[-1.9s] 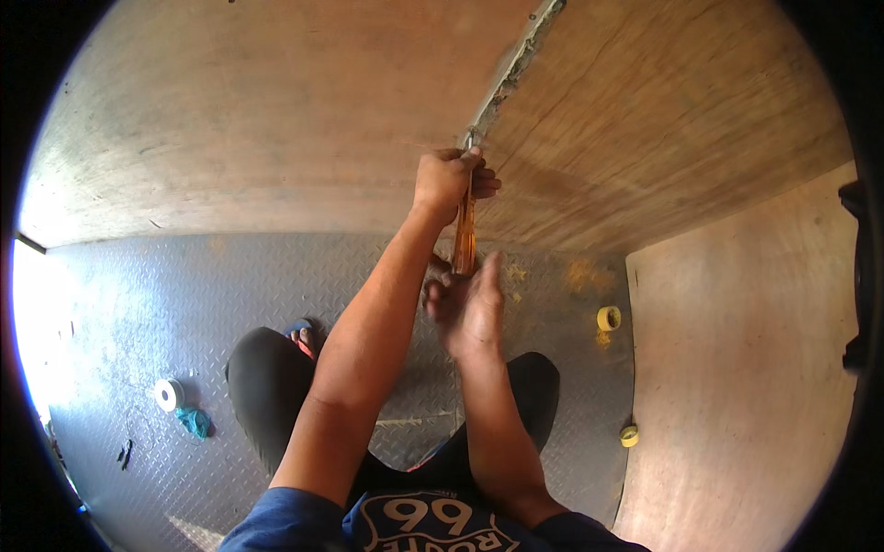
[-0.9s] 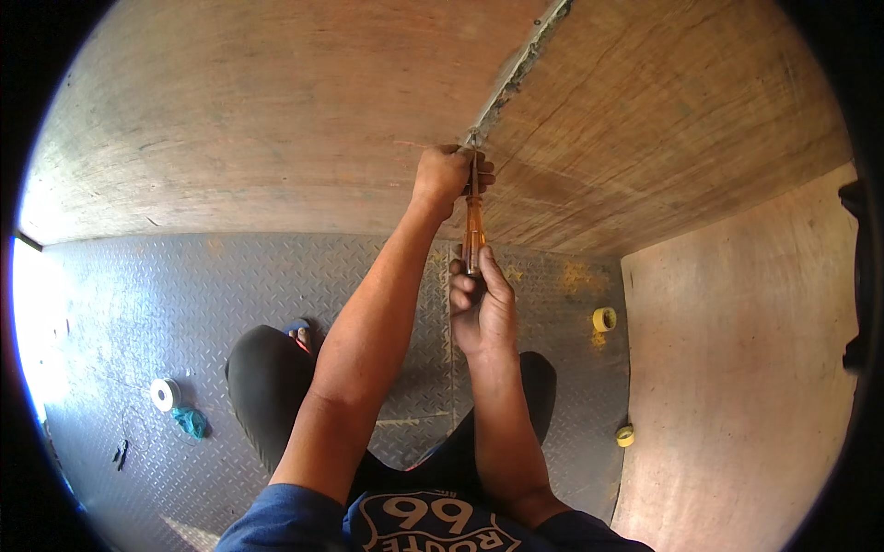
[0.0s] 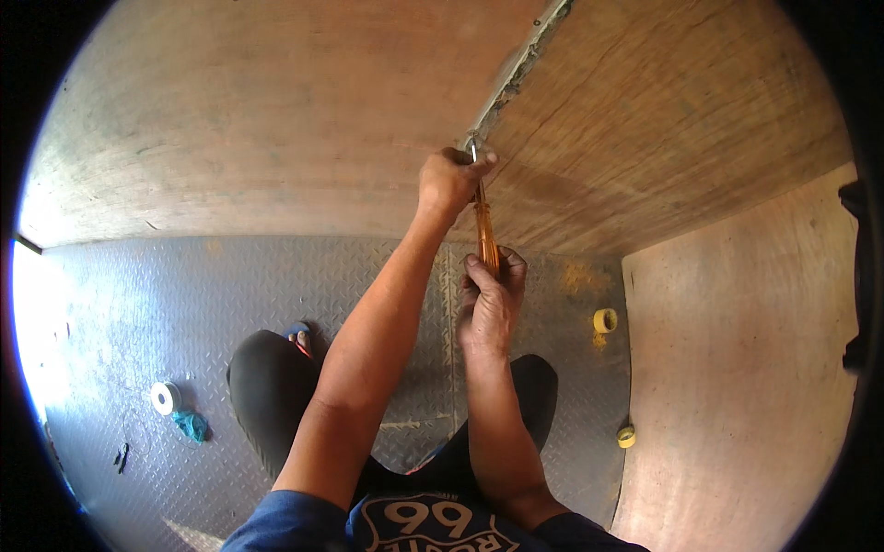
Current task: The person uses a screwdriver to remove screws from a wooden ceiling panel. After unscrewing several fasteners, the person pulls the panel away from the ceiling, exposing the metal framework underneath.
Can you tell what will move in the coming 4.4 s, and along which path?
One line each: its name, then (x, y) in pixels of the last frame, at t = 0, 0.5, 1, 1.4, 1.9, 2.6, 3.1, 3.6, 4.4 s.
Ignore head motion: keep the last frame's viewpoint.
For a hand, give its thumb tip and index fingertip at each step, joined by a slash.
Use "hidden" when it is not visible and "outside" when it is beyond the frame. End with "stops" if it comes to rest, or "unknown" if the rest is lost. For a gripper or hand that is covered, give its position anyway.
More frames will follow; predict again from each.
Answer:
left hand: (482, 157)/(471, 169) (477, 156)/(464, 169) (475, 148)/(475, 160) (478, 144)/(477, 141) (483, 132)/(489, 140) (489, 145)/(482, 156) (485, 144)/(484, 157) (482, 148)/(481, 159) (485, 154)/(479, 165)
right hand: (498, 248)/(493, 249) (515, 251)/(486, 249) (496, 240)/(458, 228) (486, 236)/(469, 221) (499, 232)/(463, 205) (499, 240)/(476, 219) (503, 245)/(467, 220) (508, 252)/(468, 238) (491, 246)/(500, 230)

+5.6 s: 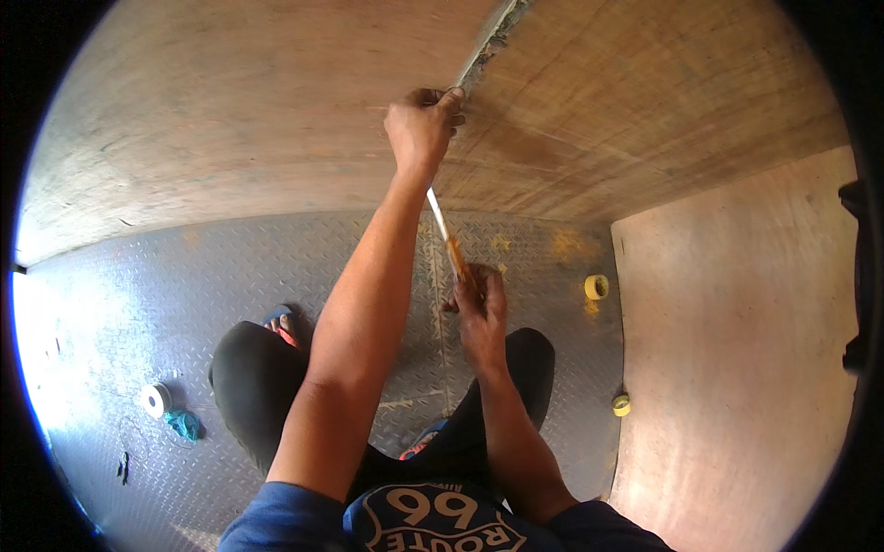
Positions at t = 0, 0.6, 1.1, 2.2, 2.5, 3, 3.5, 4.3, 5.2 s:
screwdriver with translucent orange handle: (450, 240) (428, 318) (424, 253) (421, 208) (414, 211) (418, 212) (419, 213) (425, 218) (420, 222)
left hand: (456, 93)/(450, 104) (451, 91)/(446, 111) (445, 80)/(435, 103) (419, 174)/(417, 168) (418, 174)/(415, 165) (420, 168)/(418, 167) (425, 170)/(425, 180) (433, 177)/(422, 186) (410, 167)/(432, 184)
right hand: (460, 281)/(464, 271) (449, 341)/(452, 338) (412, 274)/(407, 275) (421, 227)/(423, 225) (410, 231)/(405, 230) (432, 222)/(410, 213) (430, 227)/(433, 215) (414, 243)/(431, 237) (417, 252)/(409, 252)

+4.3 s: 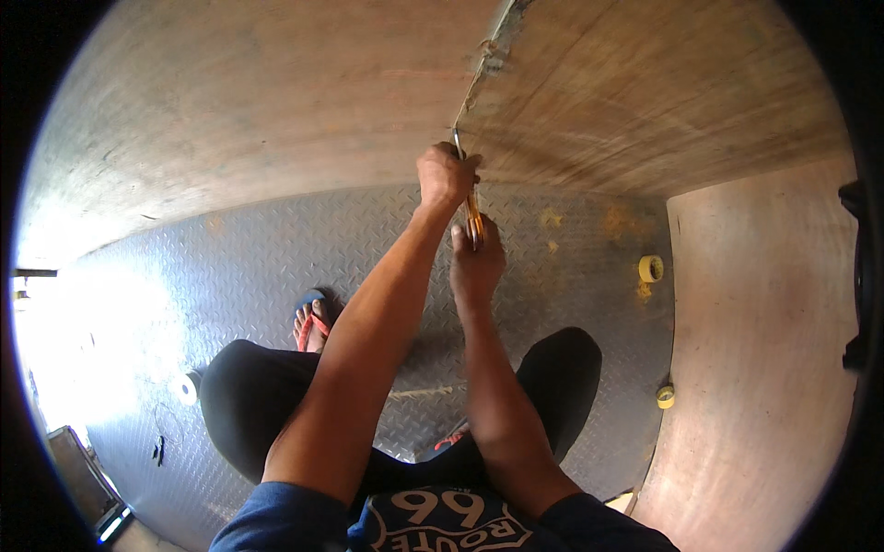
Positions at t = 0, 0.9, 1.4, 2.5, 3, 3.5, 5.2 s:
left hand: (476, 149)/(464, 159) (450, 138)/(475, 156) (453, 133)/(473, 149) (465, 140)/(467, 137) (464, 141)/(464, 138) (462, 142)/(464, 137) (464, 143)/(467, 157)
right hand: (456, 225)/(476, 217) (460, 235)/(452, 233) (497, 226)/(459, 220) (493, 221)/(466, 214) (483, 221)/(463, 213) (482, 220)/(464, 216) (461, 219)/(477, 196)

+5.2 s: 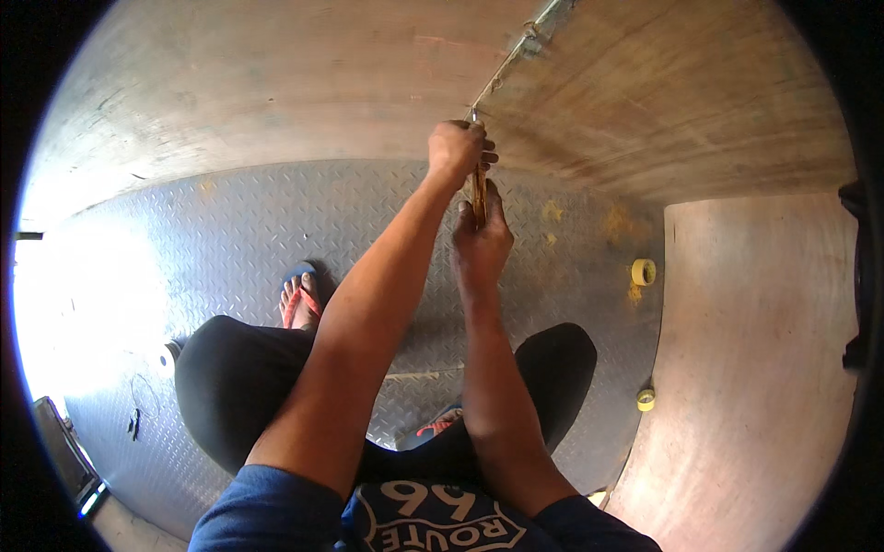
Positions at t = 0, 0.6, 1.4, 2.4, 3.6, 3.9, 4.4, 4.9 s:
right hand: (473, 195)/(491, 174) (473, 214)/(485, 202) (463, 205)/(461, 205) (455, 212)/(456, 216) (465, 212)/(469, 212) (497, 212)/(466, 210) (474, 208)/(460, 212) (472, 218)/(460, 214)

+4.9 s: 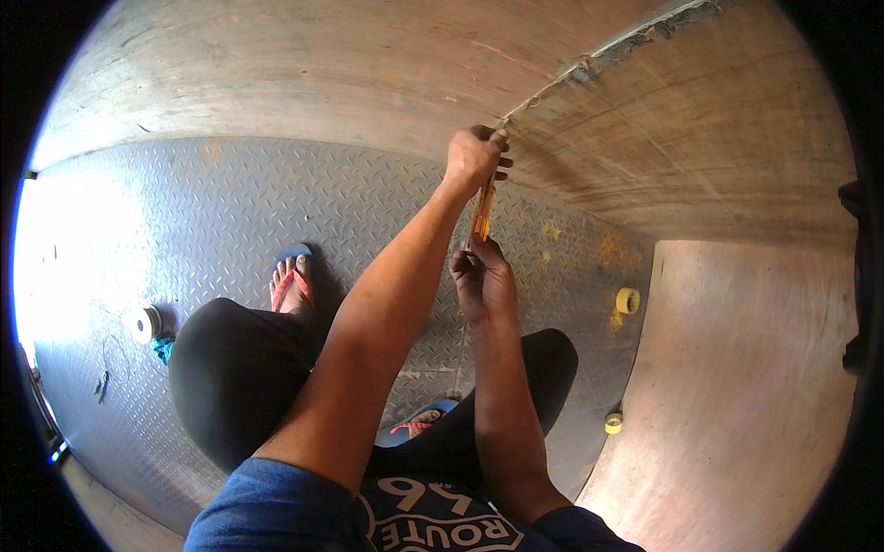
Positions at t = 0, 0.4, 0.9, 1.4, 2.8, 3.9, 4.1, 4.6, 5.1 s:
screwdriver with translucent orange handle: (488, 190) (490, 189) (504, 240) (507, 265) (453, 202) (454, 203) (457, 204) (459, 200) (455, 211)
left hand: (511, 136)/(502, 146) (512, 129)/(509, 137) (504, 123)/(505, 126) (501, 120)/(489, 127) (461, 181)/(455, 157) (462, 179)/(458, 154) (465, 178)/(461, 162) (465, 184)/(451, 190) (463, 174)/(453, 193)
right hand: (485, 233)/(472, 227) (491, 229)/(477, 227) (492, 273)/(483, 272) (495, 292)/(486, 295) (444, 235)/(455, 228) (443, 233)/(452, 223) (454, 230)/(455, 223) (462, 218)/(455, 210) (448, 226)/(458, 217)

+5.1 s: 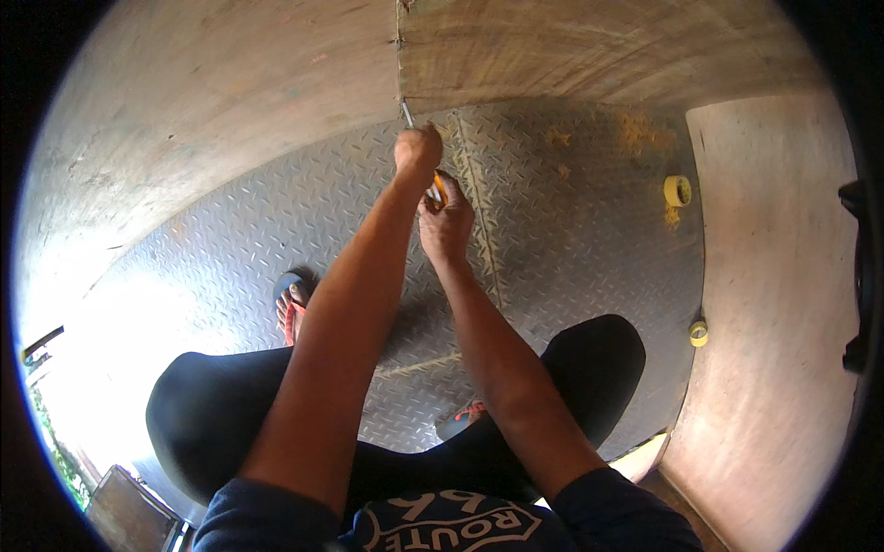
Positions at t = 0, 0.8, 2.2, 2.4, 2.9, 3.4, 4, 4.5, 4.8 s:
left hand: (423, 120)/(424, 144) (407, 107)/(418, 134) (429, 127)/(417, 142) (418, 120)/(423, 146) (420, 116)/(417, 133) (417, 116)/(411, 132) (417, 118)/(417, 131) (423, 120)/(421, 133) (424, 122)/(418, 133)
right hand: (421, 189)/(431, 172) (431, 188)/(411, 197) (417, 204)/(437, 194) (415, 206)/(414, 206) (428, 191)/(432, 195) (428, 183)/(413, 177) (431, 183)/(410, 181) (422, 191)/(423, 179) (415, 202)/(428, 201)

